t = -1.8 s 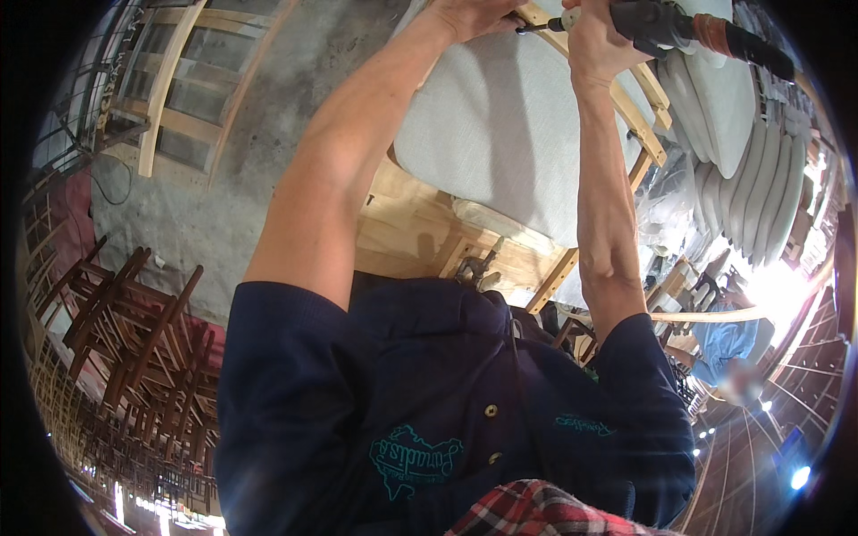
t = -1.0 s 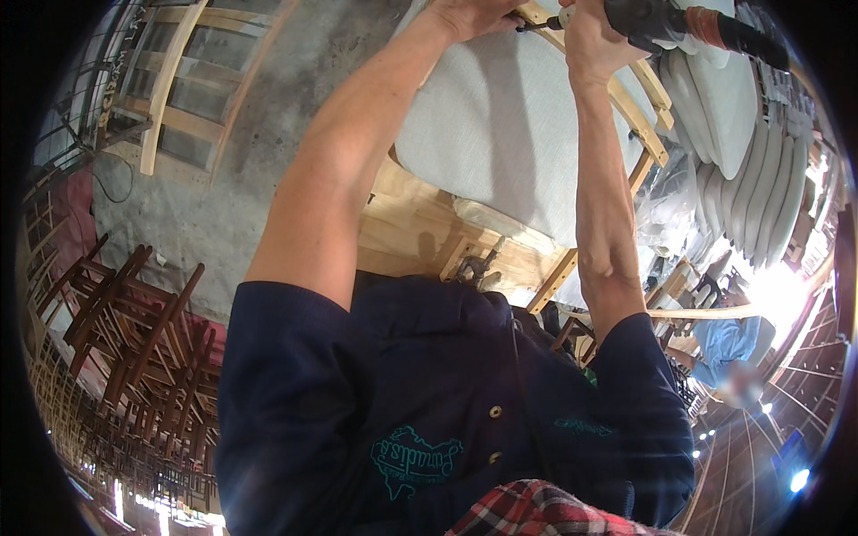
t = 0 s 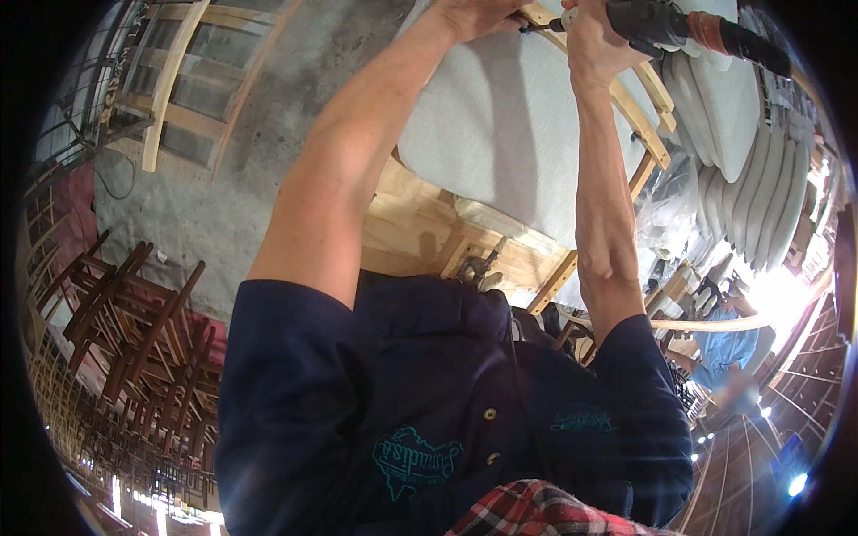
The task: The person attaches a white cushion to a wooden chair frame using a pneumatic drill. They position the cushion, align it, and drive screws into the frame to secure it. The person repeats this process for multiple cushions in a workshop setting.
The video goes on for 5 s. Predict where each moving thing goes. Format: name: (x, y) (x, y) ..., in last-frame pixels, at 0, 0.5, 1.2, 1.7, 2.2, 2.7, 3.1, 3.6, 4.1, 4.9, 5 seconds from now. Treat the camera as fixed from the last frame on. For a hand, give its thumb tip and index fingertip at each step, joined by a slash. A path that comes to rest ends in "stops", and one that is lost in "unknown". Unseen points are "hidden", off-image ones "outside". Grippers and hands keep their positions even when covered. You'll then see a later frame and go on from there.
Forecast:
pneumatic drill with air hose: (654, 23) (672, 59) (694, 289) (716, 183) (709, 168) (705, 119) (709, 136) (707, 136) (725, 202) (720, 190) (720, 192)
white cushion with three black clips: (505, 118) (502, 117) (540, 117) (526, 122) (524, 119) (526, 119) (526, 120) (522, 117) (533, 124) stops
left hand: (516, 19)/(523, 2) (516, 23)/(529, 4) (506, 44)/(517, 27) (511, 45)/(517, 24) (512, 46)/(515, 23) (512, 50)/(520, 25) (512, 47)/(517, 25) stops
right hand: outside (602, 7)/(622, 4) (660, 220)/(660, 223) (676, 118)/(679, 118) (670, 107)/(675, 105) (655, 71)/(664, 69) (659, 81)/(664, 79) (661, 84)/(665, 82) (691, 154)/(691, 158) (693, 147)/(695, 144) (694, 150)/(700, 147)

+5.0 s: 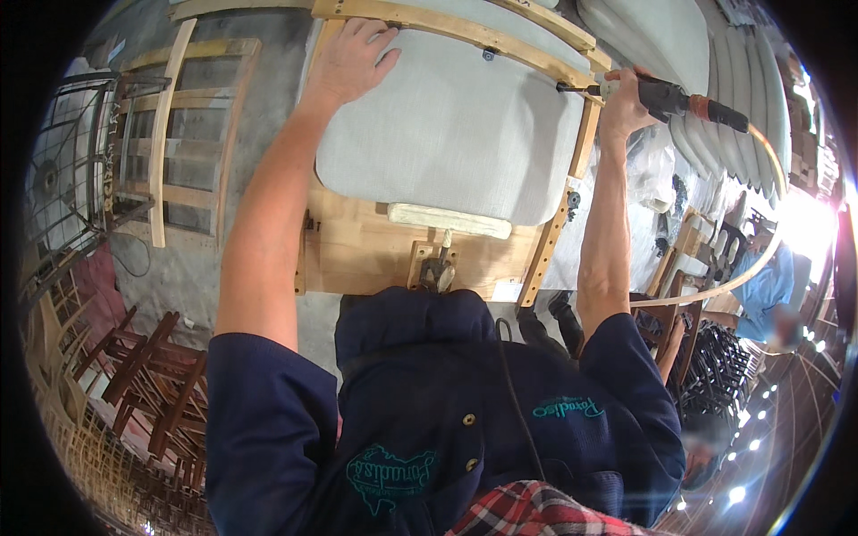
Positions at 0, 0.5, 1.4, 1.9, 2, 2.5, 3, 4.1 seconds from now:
pneumatic drill with air hose: (658, 96) (658, 91) (653, 246) (625, 235) stops
left hand: (395, 48)/(393, 28) (393, 48)/(392, 29) (471, 92)/(470, 59) (486, 84)/(478, 48) (490, 81)/(478, 47) (449, 156)/(440, 111) (440, 196)/(428, 148) (383, 178)/(351, 144)
right hand: (624, 71)/(631, 65) (621, 66)/(621, 68) (632, 211)/(643, 211) (604, 201)/(616, 203) (603, 201)/(617, 202) (569, 230)/(596, 226) (438, 221)/(434, 240) (522, 214)/(522, 205)

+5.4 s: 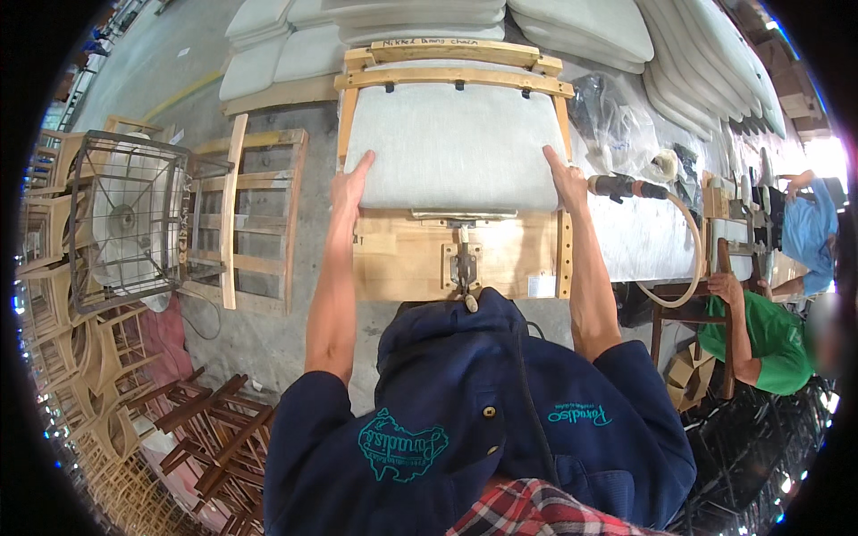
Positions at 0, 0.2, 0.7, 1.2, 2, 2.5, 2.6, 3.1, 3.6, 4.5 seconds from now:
white cushion with three black clips: (457, 139) (456, 153) (456, 170) (453, 161) (449, 165) (452, 155) (458, 158) (457, 162) (457, 206) (708, 136)
left hand: (373, 154)/(363, 168) (370, 166)/(357, 185) (374, 198)/(366, 210) (379, 194)/(375, 214) (381, 192)/(372, 213) (385, 184)/(379, 209) (390, 182)/(382, 207) (370, 176)/(378, 185) (347, 232)/(354, 227) unknown
right hand: (544, 151)/(568, 174) (543, 157)/(557, 178) (542, 177)/(567, 186) (463, 113)/(489, 116) (462, 108)/(478, 113) (467, 118)/(478, 115) (483, 139)/(495, 128) (544, 177)/(545, 186) (561, 235)/(565, 240) (774, 324)/(781, 263)

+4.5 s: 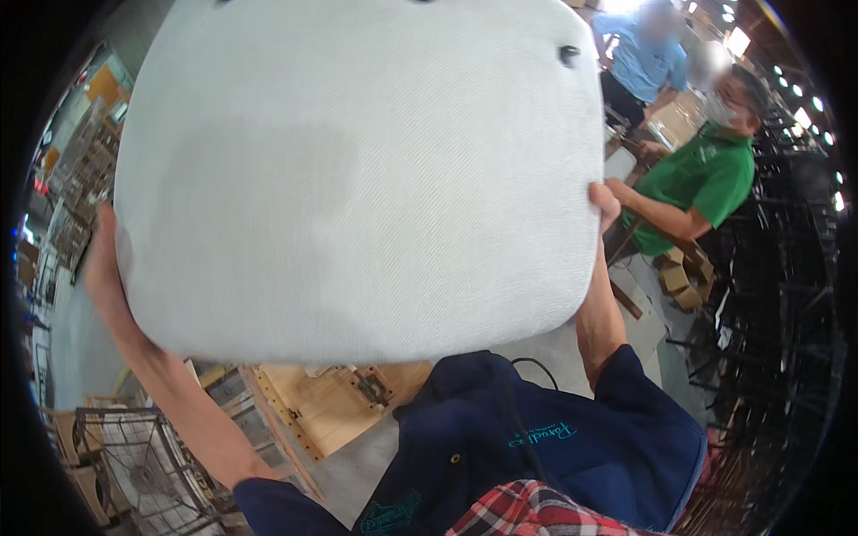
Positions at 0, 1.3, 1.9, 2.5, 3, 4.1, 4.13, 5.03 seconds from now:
white cushion with three black clips: (362, 167) (437, 10) (408, 21) stops
plain white cushion: (205, 184) (205, 184) hidden hidden (230, 200) (195, 238) (193, 237) (310, 307)
left hand: (104, 205)/(140, 195) (429, 498)/(435, 503) (268, 400)/(253, 408) (279, 377)/(256, 382) (282, 381)/(262, 389) (285, 383)/(266, 391) (282, 382)/(262, 389) (256, 421)/(266, 386)
right hand: (590, 193)/(546, 141) (448, 10)/(451, 16) (515, 91)/(509, 83) (279, 187)/(285, 191) (257, 150)/(279, 151) (204, 234)/(212, 224) (203, 236)/(213, 225) (396, 420)/(384, 381)

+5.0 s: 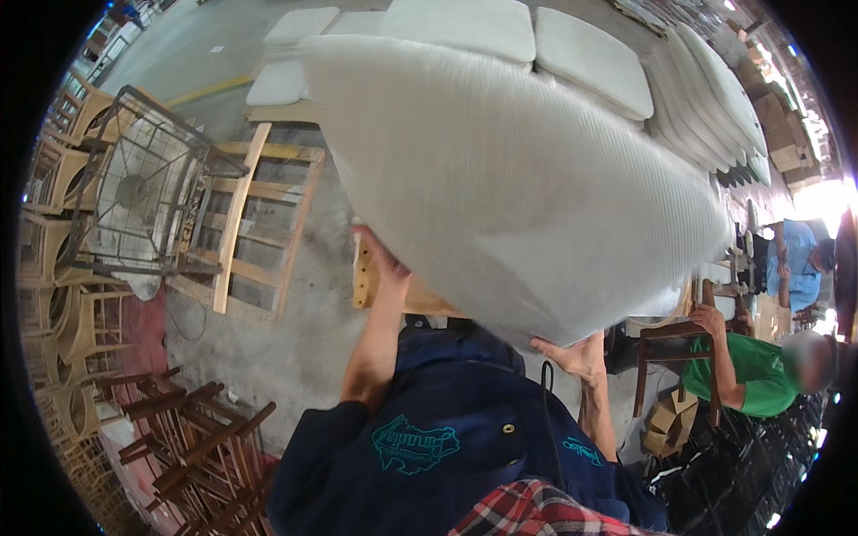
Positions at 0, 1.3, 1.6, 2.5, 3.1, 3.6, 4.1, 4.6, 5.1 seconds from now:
plain white cushion: (523, 188) (474, 221) (470, 244) (476, 183) (477, 184) (480, 185) (482, 182) (478, 183) (474, 185)
left hand: (354, 223)/(385, 202) (389, 240)/(397, 225) (406, 266)/(408, 260) (428, 201)/(414, 206) (448, 228)/(434, 226) (451, 235)/(437, 237) (433, 223)/(407, 228) (448, 196)/(416, 162) (448, 186)/(422, 152)
right hand: (533, 340)/(550, 302) (619, 206)/(605, 218) (587, 228)/(578, 248) (579, 219)/(569, 212) (541, 236)/(542, 230) (531, 247)/(537, 239) (533, 238)/(552, 239) (521, 198)/(545, 179) (517, 190)/(538, 168)

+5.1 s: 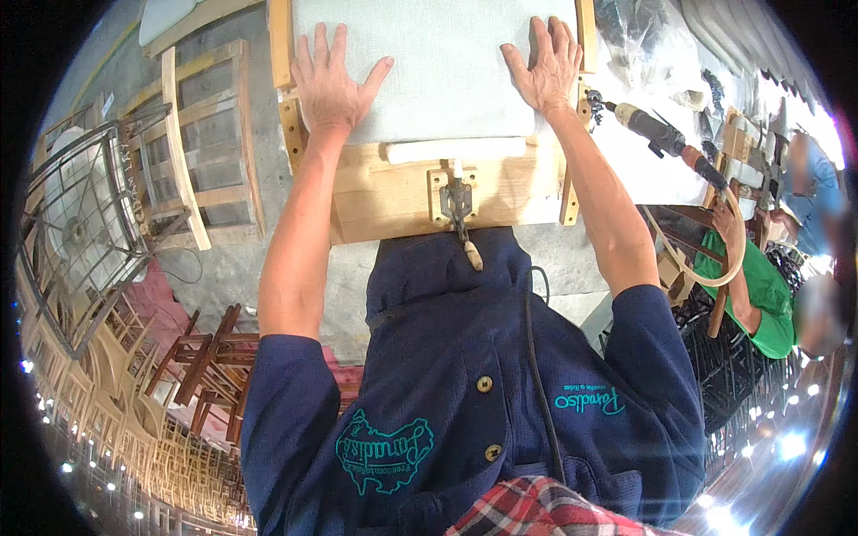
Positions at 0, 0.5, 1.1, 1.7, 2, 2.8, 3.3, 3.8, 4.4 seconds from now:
plain white cushion: (433, 54) (441, 37) (447, 28) (441, 33) stops
left hand: (393, 66)/(343, 28) (401, 79)/(352, 42) (385, 73)/(346, 41) (391, 73)/(354, 42) stops
right hand: (502, 52)/(533, 19) (491, 72)/(533, 37) (486, 72)/(526, 38) (493, 70)/(531, 38) stops

